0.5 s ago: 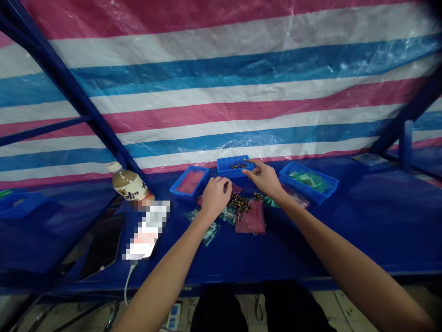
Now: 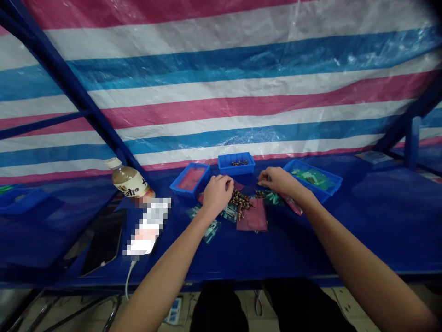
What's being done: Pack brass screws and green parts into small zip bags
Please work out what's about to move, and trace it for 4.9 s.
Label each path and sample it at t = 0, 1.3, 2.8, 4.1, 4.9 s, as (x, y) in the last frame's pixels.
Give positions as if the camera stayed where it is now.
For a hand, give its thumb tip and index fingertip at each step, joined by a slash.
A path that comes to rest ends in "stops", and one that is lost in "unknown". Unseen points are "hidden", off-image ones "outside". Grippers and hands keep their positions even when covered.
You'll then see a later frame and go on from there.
small brass screw: (258, 183) (238, 176) (241, 180) (246, 165) hidden
left hand: (231, 182)/(232, 184) (231, 173)/(231, 176) (241, 183)/(239, 184) (228, 171)/(230, 174) (231, 180)/(232, 182)
right hand: (259, 183)/(259, 182) (241, 175)/(239, 177) (245, 180)/(243, 173) (248, 169)/(244, 168) (252, 187)/(252, 187)

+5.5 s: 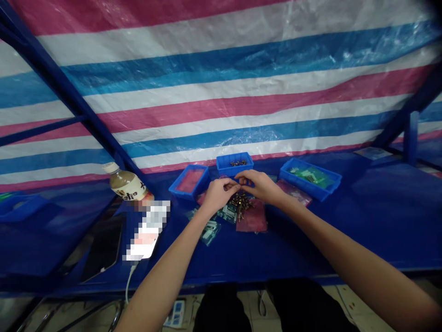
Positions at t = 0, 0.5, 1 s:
left hand: (239, 186)/(240, 187) (237, 184)/(237, 182) (223, 183)/(229, 177)
right hand: (243, 185)/(235, 180) (242, 182)/(238, 181) (240, 188)/(239, 192)

